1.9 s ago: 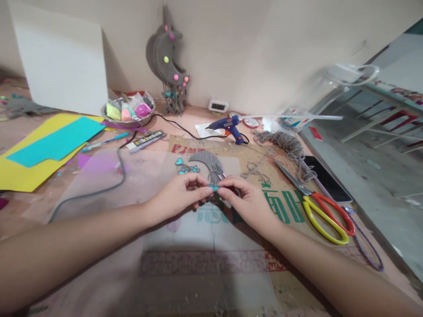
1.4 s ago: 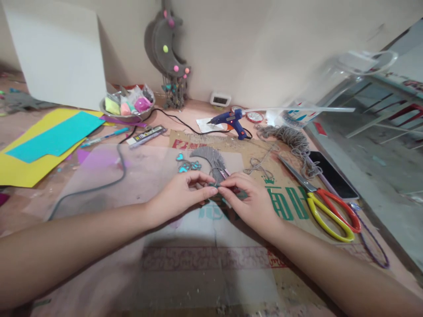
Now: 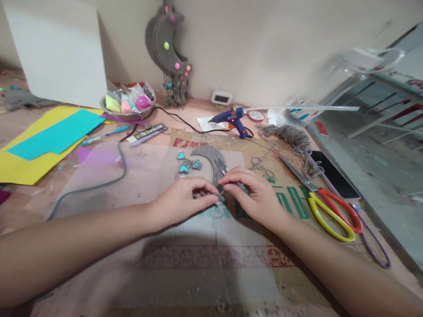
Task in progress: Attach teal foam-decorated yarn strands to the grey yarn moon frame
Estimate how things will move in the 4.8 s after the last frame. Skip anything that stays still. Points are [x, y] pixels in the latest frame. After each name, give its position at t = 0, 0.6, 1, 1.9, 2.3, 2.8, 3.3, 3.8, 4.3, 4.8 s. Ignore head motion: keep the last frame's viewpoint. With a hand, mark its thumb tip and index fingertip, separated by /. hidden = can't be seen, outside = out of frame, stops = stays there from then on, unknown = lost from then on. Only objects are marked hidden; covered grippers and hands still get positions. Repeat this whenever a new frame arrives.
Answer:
small pink-handled thread snips: [225, 173] [225, 173] [225, 173] [225, 173] [231, 177] [232, 177] [230, 175] [235, 174] [242, 174] [234, 182]
grey yarn strand with teal foam hearts: [221, 196] [217, 192] [216, 189] [216, 184] stops
left hand: [218, 199]/[220, 199] [217, 195]/[211, 196] [218, 197]/[213, 190] [213, 184]/[210, 188] stops
right hand: [224, 185]/[219, 186] [230, 185]/[227, 178] [222, 186]/[221, 191] [230, 180]/[233, 171] [234, 185]/[234, 169] [243, 196]/[236, 188] [229, 181]/[226, 171] unknown

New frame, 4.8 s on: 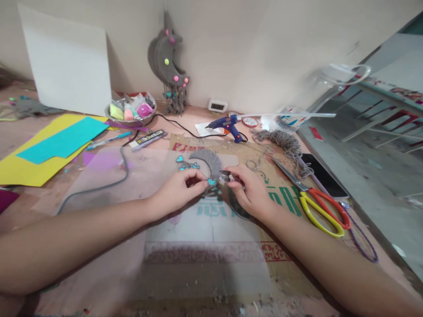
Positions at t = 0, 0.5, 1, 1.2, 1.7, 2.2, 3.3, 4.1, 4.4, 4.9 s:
small pink-handled thread snips: [227, 178] [225, 172] [230, 172] [230, 171] [222, 175] [221, 176] [220, 177] [220, 177] [219, 176] [235, 164]
right hand: [226, 180]/[220, 172] [227, 175]/[221, 165] [229, 175]/[223, 165] [230, 175]/[224, 166] [225, 180]/[221, 173] [221, 181]/[220, 174] [221, 182]/[220, 175] [221, 181]/[220, 176] [221, 181]/[220, 176] [235, 167]/[229, 159]

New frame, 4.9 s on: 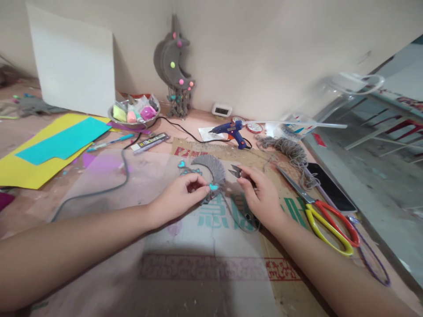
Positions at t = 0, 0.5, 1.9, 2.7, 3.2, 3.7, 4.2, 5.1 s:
small pink-handled thread snips: [240, 173] [232, 168] stops
left hand: [210, 188]/[208, 192] [212, 192]/[212, 194] [213, 192]/[211, 194] [216, 195]/[212, 195] [206, 176]/[198, 189] [213, 193]/[216, 188] [215, 194]/[213, 193] [215, 194]/[212, 196]
right hand: [240, 177]/[233, 168] [237, 178]/[229, 172] [224, 193]/[224, 198] [221, 195]/[222, 198] [224, 194]/[225, 196] [223, 193]/[223, 195] [224, 193]/[221, 180] [225, 196]/[220, 195]

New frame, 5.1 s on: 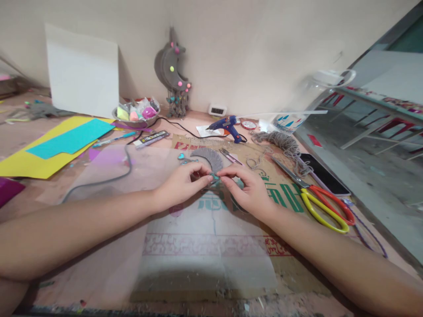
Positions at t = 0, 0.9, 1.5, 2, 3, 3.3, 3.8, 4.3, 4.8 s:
right hand: [223, 177]/[218, 177] [223, 177]/[224, 164] [226, 174]/[219, 167] [222, 175]/[219, 176] [224, 173]/[220, 176] [224, 173]/[221, 179] [220, 177]/[217, 170] [220, 177]/[217, 178] [219, 177]/[218, 177]

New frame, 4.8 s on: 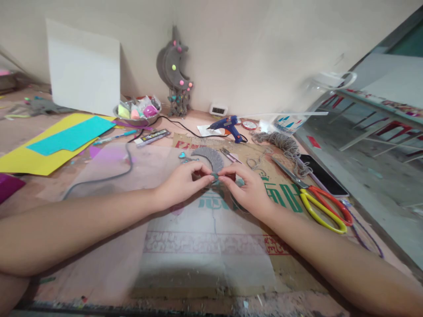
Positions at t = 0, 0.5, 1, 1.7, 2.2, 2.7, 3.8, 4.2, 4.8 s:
small pink-handled thread snips: [231, 156] [231, 156] [231, 156] [231, 156] [231, 156] [231, 156] [231, 156] [231, 158] [239, 151]
left hand: [214, 177]/[212, 180] [214, 179]/[212, 182] [215, 178]/[212, 181] [215, 181]/[213, 183] [215, 179]/[214, 179] [213, 174]/[217, 174] [215, 176]/[212, 182] [215, 177]/[210, 184] [214, 176]/[208, 183]
right hand: [220, 176]/[219, 176] [220, 178]/[219, 179] [220, 178]/[217, 174] [222, 178]/[219, 182] [220, 179]/[219, 182] [221, 177]/[219, 180] [225, 170]/[227, 182] [234, 162]/[232, 161] [242, 157]/[235, 147]

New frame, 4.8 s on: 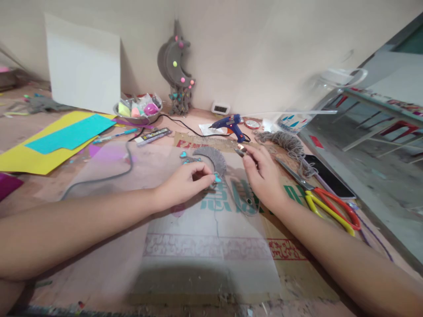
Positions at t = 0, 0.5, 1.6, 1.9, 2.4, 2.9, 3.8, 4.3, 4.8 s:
small pink-handled thread snips: [243, 151] [222, 173] [222, 173] stops
left hand: [216, 177]/[210, 184] [211, 176]/[206, 182] [210, 176]/[207, 181] [211, 176]/[209, 181] [211, 175]/[207, 181] [209, 177]/[208, 181] stops
right hand: [246, 157]/[238, 146] [232, 176]/[222, 166] [229, 176]/[223, 167] [230, 176]/[224, 169] [232, 177]/[225, 166] [230, 177]/[223, 168] stops

